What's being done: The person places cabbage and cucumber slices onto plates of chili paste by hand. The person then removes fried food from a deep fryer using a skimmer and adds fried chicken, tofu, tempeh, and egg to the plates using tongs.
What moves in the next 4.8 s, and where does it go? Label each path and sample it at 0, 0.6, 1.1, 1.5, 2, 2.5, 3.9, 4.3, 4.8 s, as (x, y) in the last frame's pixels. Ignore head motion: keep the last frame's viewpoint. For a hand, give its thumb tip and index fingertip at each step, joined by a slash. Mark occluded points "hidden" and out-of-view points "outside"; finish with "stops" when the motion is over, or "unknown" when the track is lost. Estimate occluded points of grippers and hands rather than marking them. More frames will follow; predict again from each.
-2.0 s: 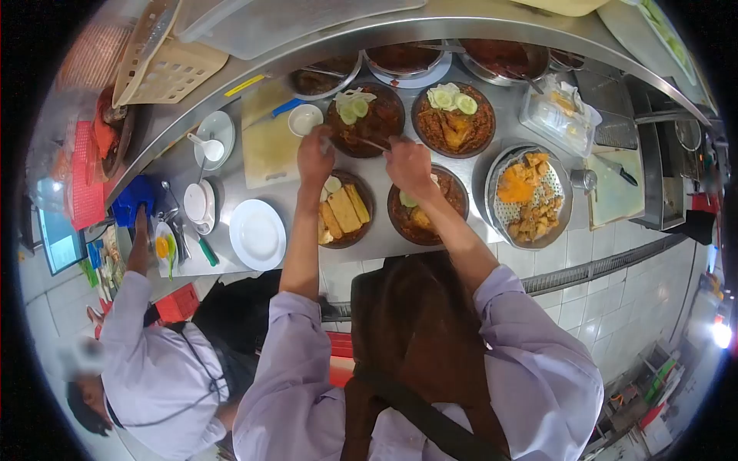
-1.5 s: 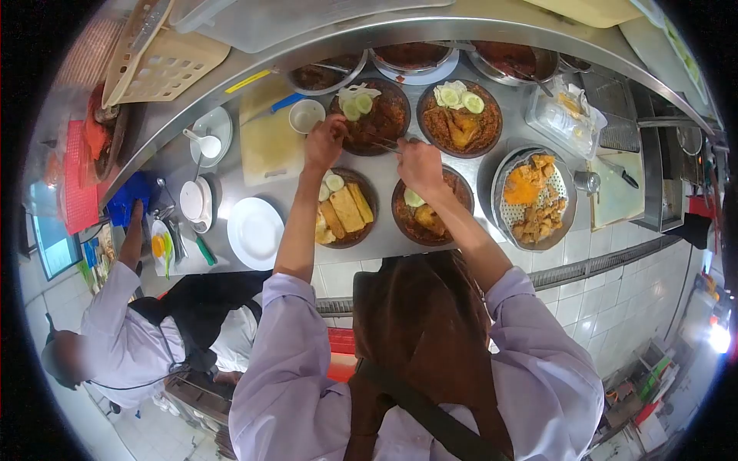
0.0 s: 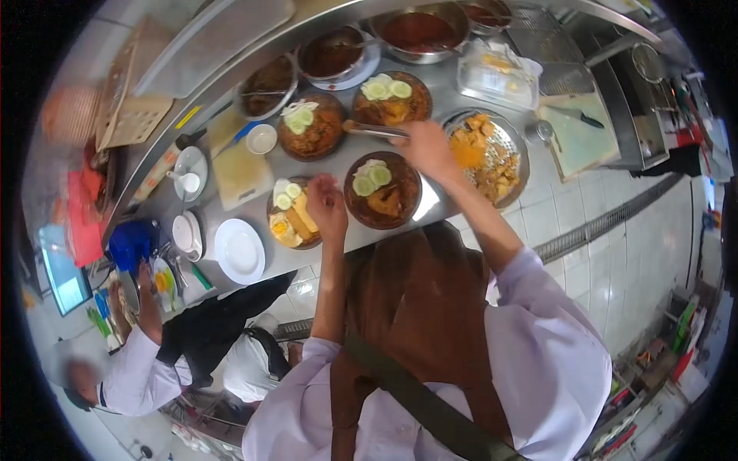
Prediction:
metal tongs: (378, 131) (429, 115) (481, 156) (471, 146) (356, 114) (456, 120) (506, 185) (514, 186) (351, 133)
brown fried food piece: hidden hidden hidden hidden hidden hidden (490, 170) (494, 170) (326, 134)
left hand: (336, 186)/(330, 177) (300, 186)/(294, 176) (341, 160)/(333, 144) (294, 193)/(285, 184) (284, 197)/(276, 187) (305, 197)/(298, 188) (380, 162)/(378, 149) (371, 164)/(370, 152) (295, 171)/(289, 160)
right hand: (395, 140)/(401, 133) (450, 126)/(454, 117) (504, 171)/(504, 159) (491, 154)/(491, 143) (373, 118)/(375, 112) (471, 133)/(476, 119) (513, 202)/(518, 193) (527, 204)/(530, 194) (365, 140)/(370, 130)

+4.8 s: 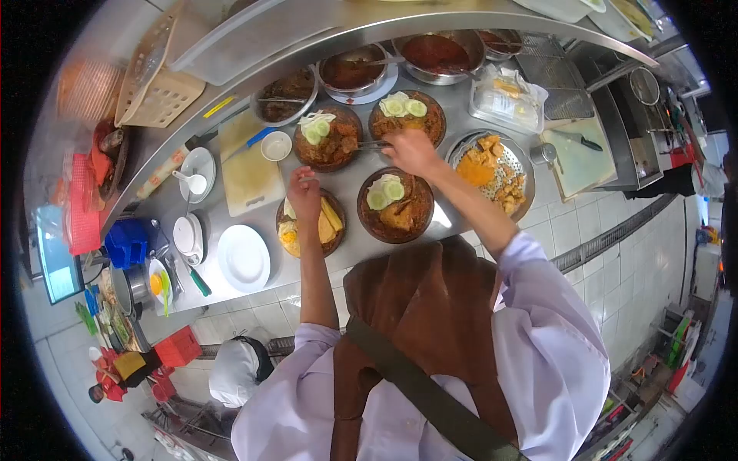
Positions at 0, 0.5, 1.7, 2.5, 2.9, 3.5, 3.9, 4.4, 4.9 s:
metal tongs: (372, 145) (472, 148) (524, 212) (418, 138) (351, 119) (361, 122) (366, 116) (495, 177) (505, 187)
small golden fried food piece: hidden hidden (495, 200) (387, 141) (323, 128) hidden hidden hidden hidden
left hand: (313, 179)/(308, 167) (338, 164)/(340, 150) (308, 168)/(307, 158) (391, 151)/(385, 137) (326, 133)/(316, 126) (329, 134)/(326, 126) (335, 128)/(332, 118) (456, 159)/(459, 145) (410, 175)/(413, 165)
right hand: (386, 153)/(391, 144) (486, 164)/(493, 157) (539, 226)/(540, 218) (436, 145)/(435, 137) (363, 124)/(368, 115) (376, 125)/(376, 120) (380, 122)/(382, 116) (512, 193)/(512, 186) (519, 198)/(528, 193)

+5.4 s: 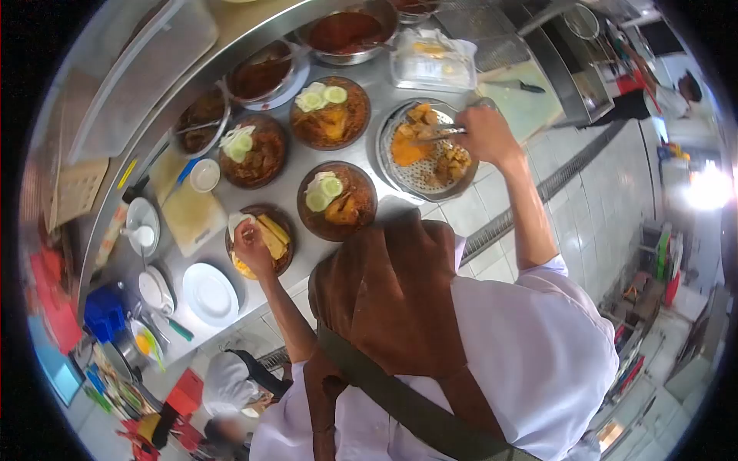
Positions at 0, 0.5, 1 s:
metal tongs: (443, 131) (459, 178) (448, 174)
left hand: (254, 226)/(249, 219) (275, 173)/(273, 163) (273, 190)/(270, 178)
right hand: (459, 137)/(462, 126) (480, 186)/(484, 180) (466, 183)/(465, 174)

